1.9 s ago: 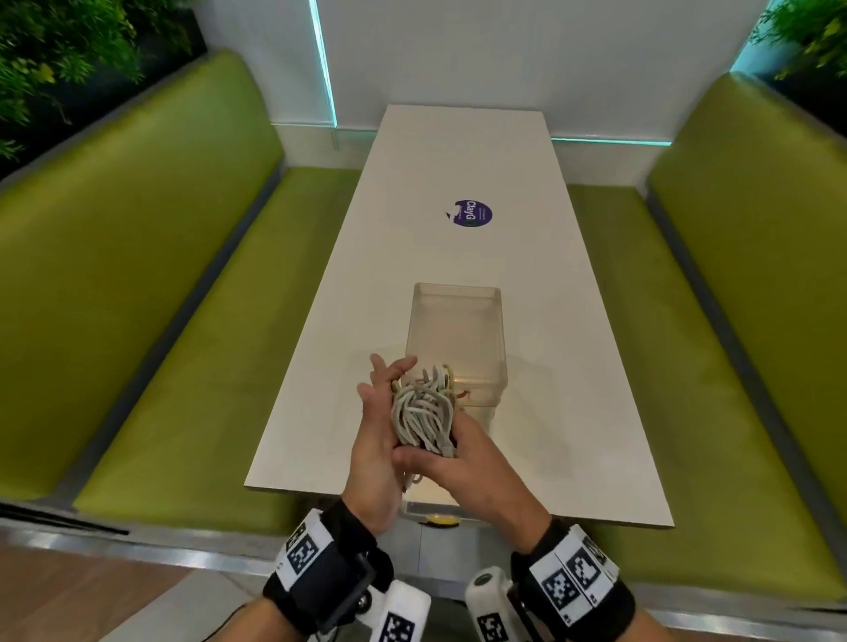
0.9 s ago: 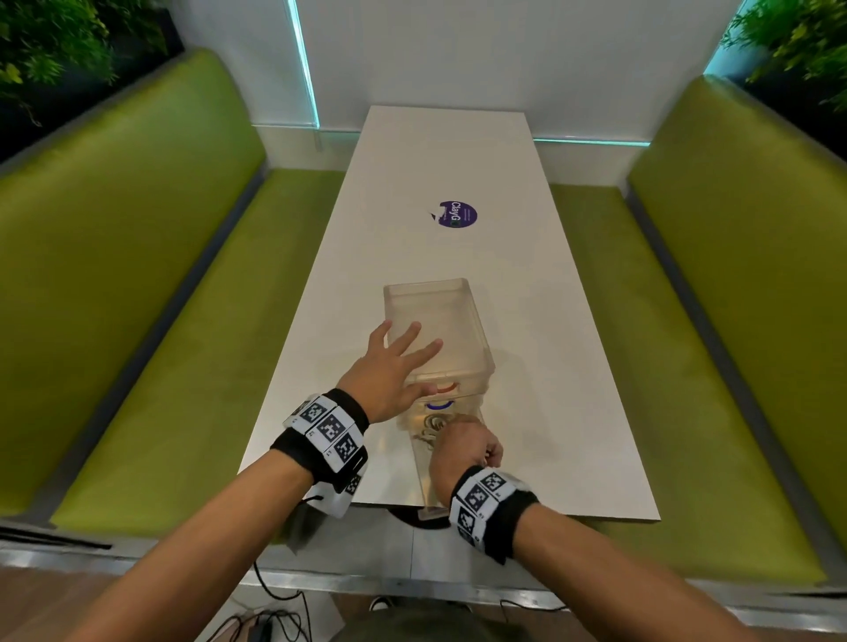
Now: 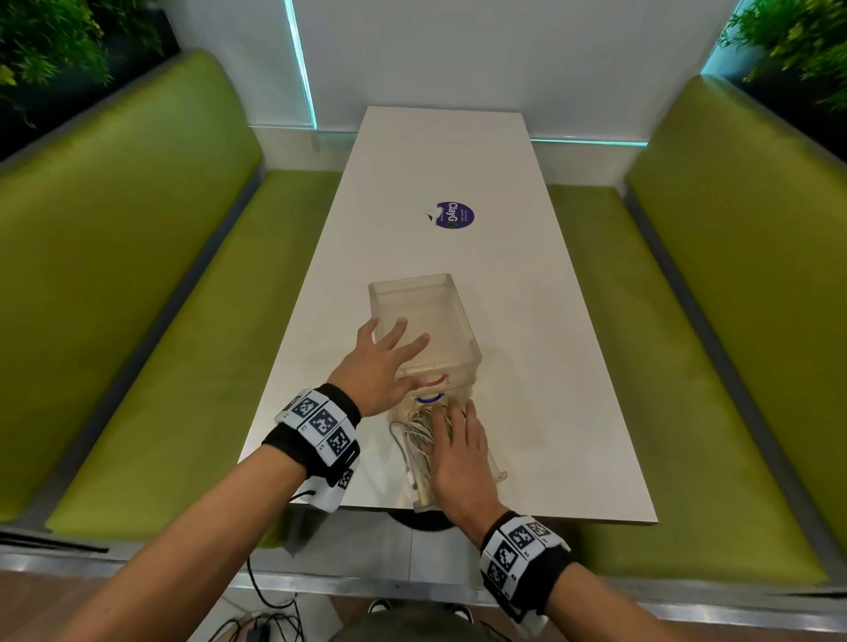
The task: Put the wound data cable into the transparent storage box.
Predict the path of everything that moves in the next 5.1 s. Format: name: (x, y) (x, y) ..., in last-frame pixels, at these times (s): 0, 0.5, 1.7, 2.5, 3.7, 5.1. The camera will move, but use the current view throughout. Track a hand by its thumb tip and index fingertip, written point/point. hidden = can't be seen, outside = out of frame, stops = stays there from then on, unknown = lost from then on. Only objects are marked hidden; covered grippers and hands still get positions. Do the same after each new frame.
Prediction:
clear drawer with yellow handle: (442, 461) (442, 461) (442, 461) (442, 461) (442, 461) (439, 440)
right hand: (431, 446)/(432, 416) (433, 452)/(421, 420) (431, 450)/(438, 424) (423, 449)/(429, 421) (429, 435)/(428, 417) (411, 435)/(420, 415)

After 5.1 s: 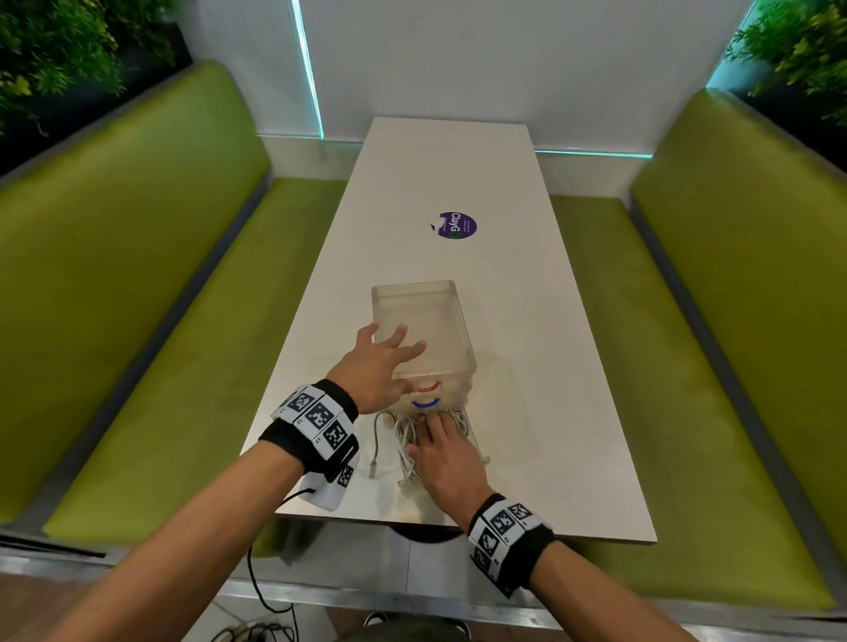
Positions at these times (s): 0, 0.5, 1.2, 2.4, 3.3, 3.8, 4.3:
coiled white data cable: (413, 437) (411, 434) (409, 443) (413, 434) (421, 427) (425, 418) (407, 419)
clear drawer with yellow handle: (434, 453) (435, 449) (435, 449) (429, 441) (427, 433) (433, 426) (416, 426)
right hand: (407, 447)/(417, 426) (393, 453)/(416, 442) (409, 447)/(412, 419) (394, 473)/(414, 433) (442, 453)/(428, 446) (368, 444)/(354, 425) (423, 422)/(415, 415)

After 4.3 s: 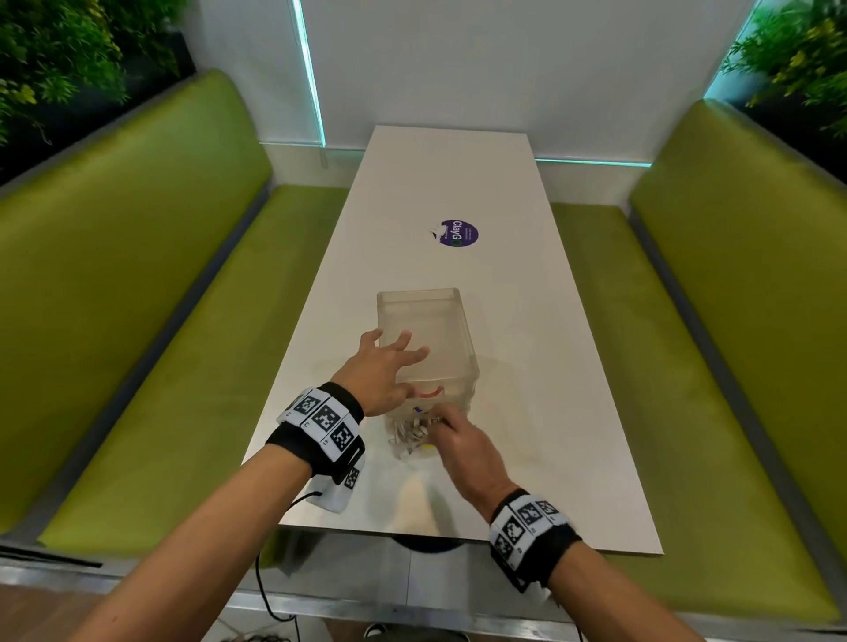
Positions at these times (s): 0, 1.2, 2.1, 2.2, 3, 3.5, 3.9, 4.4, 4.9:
right hand: (426, 433)/(419, 424) (438, 446)/(422, 443) (464, 435)/(448, 424) (460, 437)/(446, 421) (439, 451)/(429, 438) (415, 476)/(410, 450) (434, 471)/(429, 439) (440, 458)/(423, 444) (436, 468)/(427, 448)

